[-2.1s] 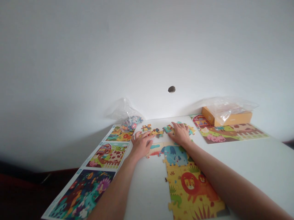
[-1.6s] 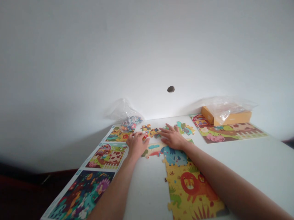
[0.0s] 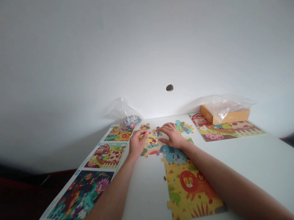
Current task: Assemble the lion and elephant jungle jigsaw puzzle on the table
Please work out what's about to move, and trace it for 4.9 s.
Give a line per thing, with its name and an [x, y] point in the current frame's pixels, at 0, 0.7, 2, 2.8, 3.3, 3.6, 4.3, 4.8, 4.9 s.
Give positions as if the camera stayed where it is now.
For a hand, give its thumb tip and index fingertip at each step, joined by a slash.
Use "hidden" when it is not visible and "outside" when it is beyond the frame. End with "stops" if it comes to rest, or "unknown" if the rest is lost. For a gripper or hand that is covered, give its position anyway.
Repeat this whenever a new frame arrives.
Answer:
yellow puzzle piece with explorer's head: [152, 141] [156, 146] [158, 163] [158, 164] [158, 164] [159, 164] [158, 165] [158, 162] [158, 162]
left hand: [147, 132]/[147, 132] [153, 136]/[153, 137] [153, 147]/[157, 148] [156, 153]/[156, 152] [156, 153]/[156, 152] [159, 160]/[160, 156] [159, 159]/[158, 154] [159, 158]/[160, 153] [159, 158]/[160, 152]
right hand: [159, 140]/[156, 131] [164, 146]/[162, 140] [164, 161]/[162, 154] [164, 159]/[160, 153] [164, 158]/[161, 153] [163, 159]/[161, 153] [166, 161]/[162, 162] [173, 150]/[169, 150] [175, 154]/[171, 150]

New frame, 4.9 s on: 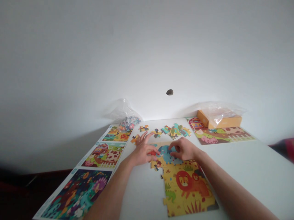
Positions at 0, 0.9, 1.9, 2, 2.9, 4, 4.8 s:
yellow puzzle piece with explorer's legs: [157, 133] [157, 133] [153, 133] [152, 133] stops
left hand: [156, 159]/[158, 154] [147, 140]/[149, 138] [153, 141]/[153, 140] [151, 140]/[151, 141] [149, 140]/[149, 140] stops
right hand: [172, 155]/[169, 151] [174, 145]/[173, 145] [174, 138]/[173, 134] [175, 135]/[176, 130] [176, 136]/[174, 131] [173, 138]/[172, 132] [170, 141]/[166, 135]

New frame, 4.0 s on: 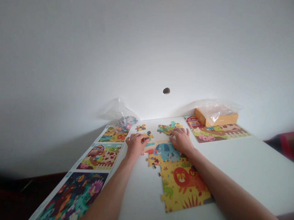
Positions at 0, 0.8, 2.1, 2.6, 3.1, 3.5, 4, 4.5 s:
yellow puzzle piece with explorer's legs: [148, 135] [149, 135] [157, 145] [155, 174] stops
left hand: [147, 139]/[147, 139] [147, 139]/[145, 138] [151, 142]/[155, 139] [155, 150]/[158, 146] [155, 151]/[157, 147] [154, 154]/[157, 147] [155, 155]/[157, 147] [155, 158]/[159, 147]
right hand: [171, 137]/[169, 131] [168, 140]/[164, 135] [161, 157]/[161, 143] [162, 186]/[159, 165] [161, 188]/[158, 166] [161, 187]/[158, 165] [161, 188]/[156, 163] [162, 181]/[157, 173]

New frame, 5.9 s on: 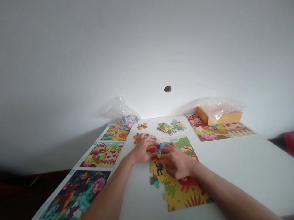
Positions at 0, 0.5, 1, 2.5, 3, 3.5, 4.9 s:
orange puzzle piece: [136, 137] [136, 137] [136, 137] [141, 136] [152, 132] stops
left hand: [157, 156]/[160, 147] [156, 166]/[162, 146] [156, 167]/[162, 146] [138, 140]/[139, 136] [150, 139]/[152, 137] [157, 152]/[160, 145] [151, 144]/[157, 140]
right hand: [169, 169]/[161, 168] [164, 172]/[161, 169] [165, 171]/[161, 168] [172, 162]/[167, 139] [167, 146]/[167, 136] [172, 137]/[171, 132] [175, 135]/[175, 130]

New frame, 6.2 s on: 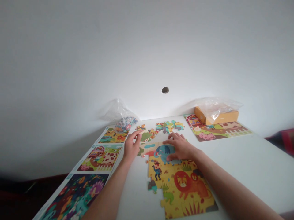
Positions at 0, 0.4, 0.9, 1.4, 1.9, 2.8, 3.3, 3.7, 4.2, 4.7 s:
green tree puzzle piece: [145, 137] [140, 140] [140, 145] stops
partly assembled lion and elephant puzzle: [181, 174] [184, 171] [185, 168] [185, 167] [185, 167] [183, 170] stops
left hand: [141, 134]/[143, 131] [135, 135]/[138, 133] [134, 140]/[138, 140] [141, 145]/[141, 143] stops
right hand: [167, 161]/[163, 143] [171, 157]/[165, 142] [171, 154]/[166, 140] [171, 154]/[167, 140] [171, 154]/[167, 140] [170, 151]/[167, 141] [177, 133]/[178, 130] [179, 133]/[178, 131] [179, 132]/[178, 130] [180, 132]/[180, 128]

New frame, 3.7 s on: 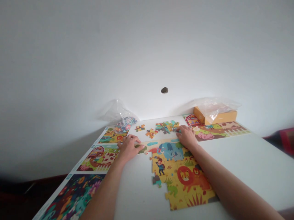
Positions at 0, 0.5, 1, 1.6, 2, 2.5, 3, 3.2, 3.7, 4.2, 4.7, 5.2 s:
blue-grey and yellow puzzle piece: hidden hidden [176, 129] [176, 129] [169, 131] [165, 132] [162, 134] [160, 135] stops
left hand: [142, 146]/[140, 145] [142, 146]/[139, 145] [142, 146]/[139, 145] [142, 146]/[140, 145] [144, 146]/[145, 142] [150, 149]/[152, 141] [156, 155]/[159, 144] [157, 155]/[159, 143] [150, 141]/[154, 134] [153, 144]/[156, 135] [153, 144]/[157, 137] [152, 146]/[158, 140]
right hand: [178, 133]/[177, 131] [178, 132]/[177, 130] [179, 132]/[179, 128] [179, 131]/[179, 125] [171, 137]/[168, 130] [171, 138]/[167, 136] [172, 140]/[166, 139] [170, 141]/[164, 139] [166, 142]/[163, 137] [168, 143]/[163, 133] stops

